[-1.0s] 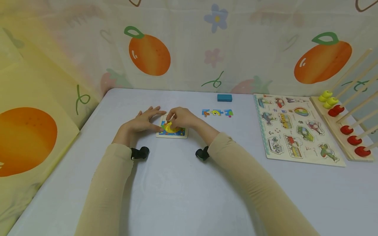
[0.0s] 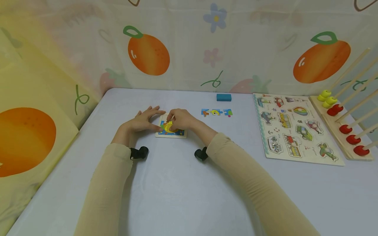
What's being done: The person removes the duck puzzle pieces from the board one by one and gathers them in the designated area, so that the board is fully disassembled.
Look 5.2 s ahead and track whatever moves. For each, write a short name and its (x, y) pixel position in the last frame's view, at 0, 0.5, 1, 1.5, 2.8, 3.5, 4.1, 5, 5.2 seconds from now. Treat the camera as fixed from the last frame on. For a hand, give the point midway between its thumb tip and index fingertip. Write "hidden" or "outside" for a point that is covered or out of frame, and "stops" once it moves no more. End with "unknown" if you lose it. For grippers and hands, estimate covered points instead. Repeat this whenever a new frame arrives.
blue and yellow duck-tail puzzle piece: (164, 123) (164, 123) (164, 122) (164, 122) (164, 114) (183, 106) (199, 108) (204, 121) (205, 120)
thin white prying stick: (171, 118) (172, 118) (170, 118) (168, 120) (171, 108) (188, 101) (206, 103) (210, 115) (211, 114)
right hand: (165, 125) (165, 125) (165, 123) (164, 121) (165, 113) (182, 105) (198, 107) (204, 118) (205, 119)

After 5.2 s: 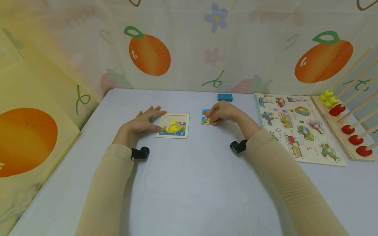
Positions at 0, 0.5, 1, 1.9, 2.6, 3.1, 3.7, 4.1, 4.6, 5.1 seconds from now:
thin white prying stick: (212, 114) (212, 114) (212, 114) (206, 110) (190, 112) (180, 117) stops
right hand: (206, 119) (206, 119) (206, 119) (199, 115) (183, 116) (174, 120) (171, 125) stops

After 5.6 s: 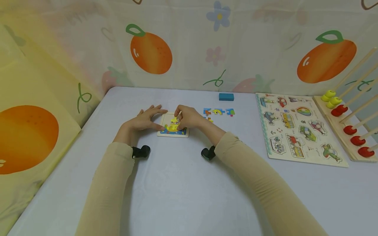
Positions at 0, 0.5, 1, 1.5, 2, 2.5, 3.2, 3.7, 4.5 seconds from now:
yellow duck-body puzzle piece: (174, 121) (174, 121) (174, 121) (174, 120) (178, 114) (191, 107) (212, 111) (218, 119) (219, 121)
thin white prying stick: (179, 115) (179, 114) (180, 113) (179, 112) (183, 105) (196, 99) (217, 102) (223, 109) (224, 111)
right hand: (173, 123) (173, 119) (172, 119) (172, 117) (176, 110) (188, 103) (209, 107) (215, 113) (215, 117)

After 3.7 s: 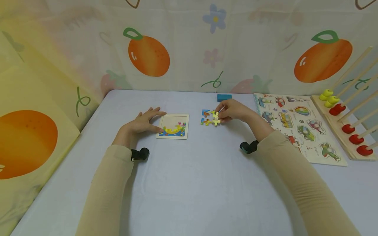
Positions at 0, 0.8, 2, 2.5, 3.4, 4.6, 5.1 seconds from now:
thin white prying stick: (221, 110) (223, 112) (223, 112) (216, 109) (195, 114) (182, 120) (183, 120)
right hand: (213, 114) (214, 118) (215, 115) (212, 109) (190, 116) (177, 126) (177, 127)

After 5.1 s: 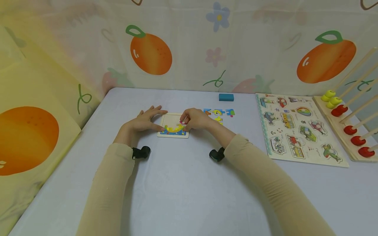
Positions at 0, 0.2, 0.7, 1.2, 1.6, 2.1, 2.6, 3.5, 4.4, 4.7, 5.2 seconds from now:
pink and green duck puzzle piece: (182, 123) (182, 123) (183, 123) (182, 122) (182, 122) (182, 122) (182, 122) (199, 114) (224, 113) (228, 114) (233, 119)
thin white prying stick: (185, 119) (185, 119) (186, 118) (185, 116) (185, 115) (185, 115) (184, 115) (201, 107) (227, 107) (233, 108) (237, 111)
right hand: (179, 126) (179, 126) (179, 126) (179, 125) (178, 121) (178, 121) (177, 122) (194, 112) (220, 111) (225, 113) (228, 116)

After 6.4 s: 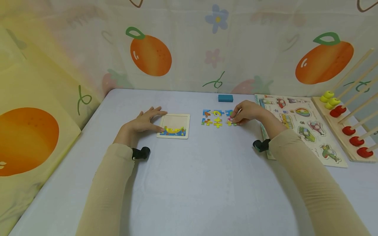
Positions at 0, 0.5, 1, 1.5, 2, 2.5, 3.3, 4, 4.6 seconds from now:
thin white prying stick: (238, 113) (238, 113) (239, 112) (228, 108) (207, 113) (187, 116) (171, 121) stops
right hand: (228, 120) (229, 120) (230, 118) (220, 113) (200, 117) (180, 120) (166, 128) (163, 130) (163, 131)

